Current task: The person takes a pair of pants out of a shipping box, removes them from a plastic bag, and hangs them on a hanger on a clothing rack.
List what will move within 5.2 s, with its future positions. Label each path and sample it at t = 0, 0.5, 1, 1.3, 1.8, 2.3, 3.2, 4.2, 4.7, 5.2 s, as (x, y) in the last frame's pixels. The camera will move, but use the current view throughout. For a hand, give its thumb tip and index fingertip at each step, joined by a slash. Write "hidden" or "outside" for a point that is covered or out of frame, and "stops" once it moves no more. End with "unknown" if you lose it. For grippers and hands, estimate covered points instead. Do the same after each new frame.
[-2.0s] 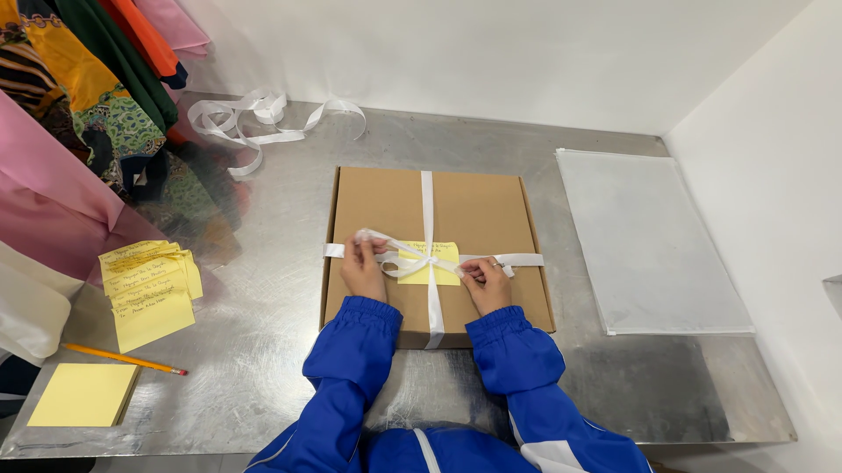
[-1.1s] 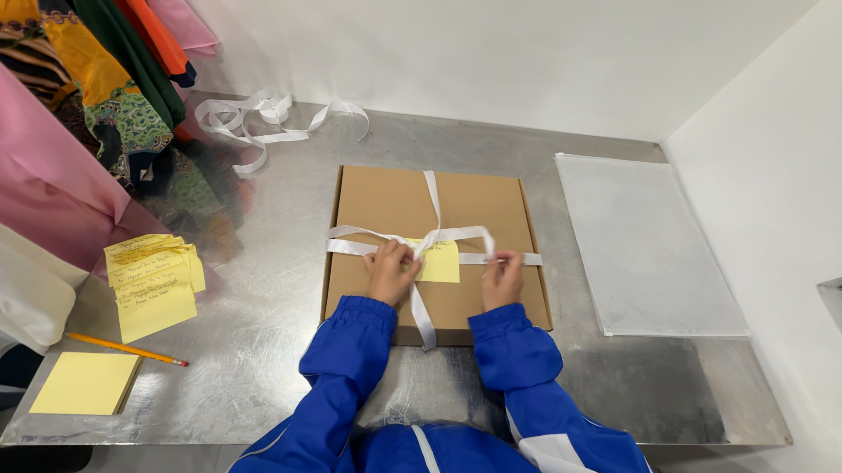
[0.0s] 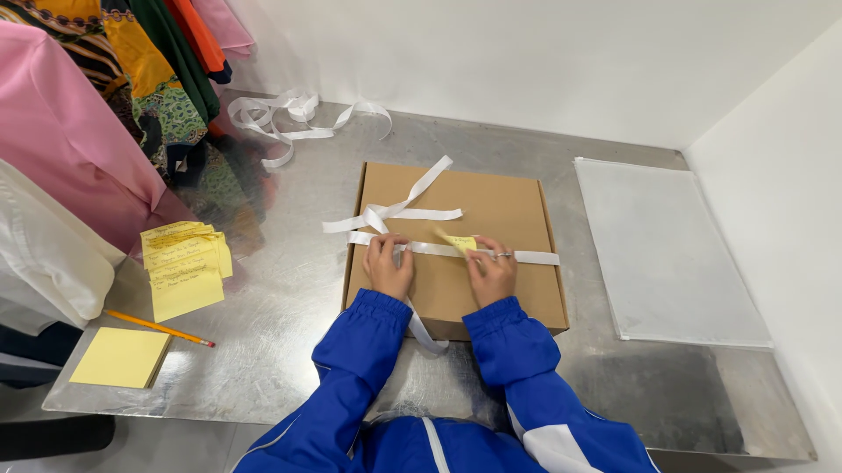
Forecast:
white satin ribbon: (388, 230) (388, 230) (388, 230) (388, 230) (388, 230) (436, 237) (450, 255) (448, 212) (449, 178) (453, 178)
yellow handwritten sticky note: (458, 243) (378, 246) (198, 295) (196, 292) (196, 303) stops
left hand: (408, 249)/(406, 245) (398, 263)/(389, 258) (217, 297)/(199, 309) (208, 294)/(174, 315) (318, 257)/(312, 267) (429, 243)/(439, 246) (424, 261)/(411, 259) (368, 203)/(367, 193) (382, 174)/(382, 160) (375, 169)/(372, 168)
right hand: (469, 256)/(468, 255) (399, 264)/(395, 265) (361, 285)/(363, 274) (357, 284)/(361, 274) (391, 279)/(409, 258) (457, 262)/(460, 259) (542, 282)/(568, 260) (551, 232)/(560, 222) (545, 194)/(548, 173) (539, 191)/(541, 195)

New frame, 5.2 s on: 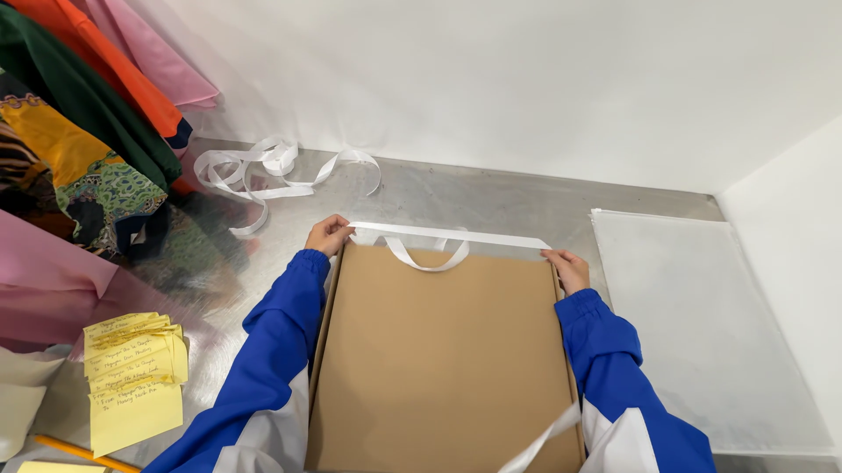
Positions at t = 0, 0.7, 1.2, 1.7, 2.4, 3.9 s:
brown cardboard shipping box: (445, 352) (445, 352) (444, 370) (416, 339) (360, 325) (521, 303)
white satin ribbon: (441, 240) (445, 252) (445, 252) (445, 252) (525, 395) (337, 319)
left hand: (352, 228)/(349, 227) (335, 276)/(325, 274) (344, 371)/(338, 368) (275, 352)/(294, 336) (212, 368)/(231, 344) (387, 321)/(397, 313)
right hand: (542, 251)/(545, 255) (556, 317)/(562, 308) (530, 406)/(554, 379) (599, 407)/(584, 377) (531, 390)/(544, 361) (612, 392)/(606, 383)

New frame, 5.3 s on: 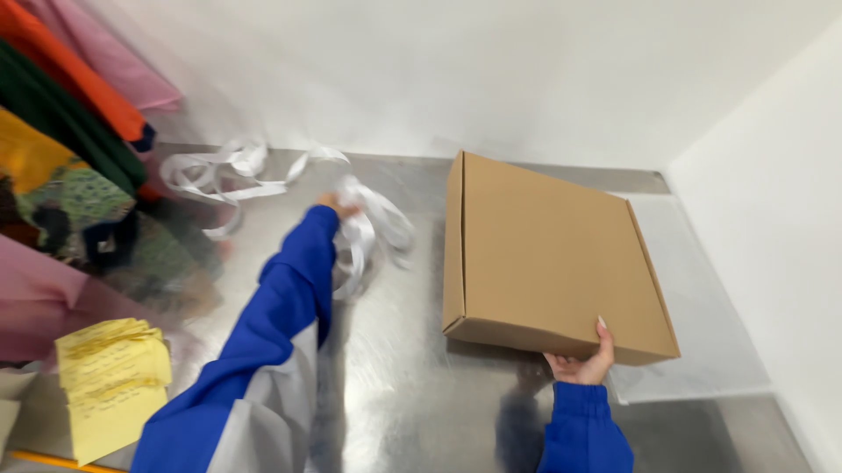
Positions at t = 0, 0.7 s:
brown cardboard shipping box: (553, 260) (487, 253)
white satin ribbon: (364, 226) (265, 196)
left hand: (365, 208)/(347, 196) (264, 189)/(247, 180)
right hand: (600, 320)/(583, 333) (533, 308)/(530, 314)

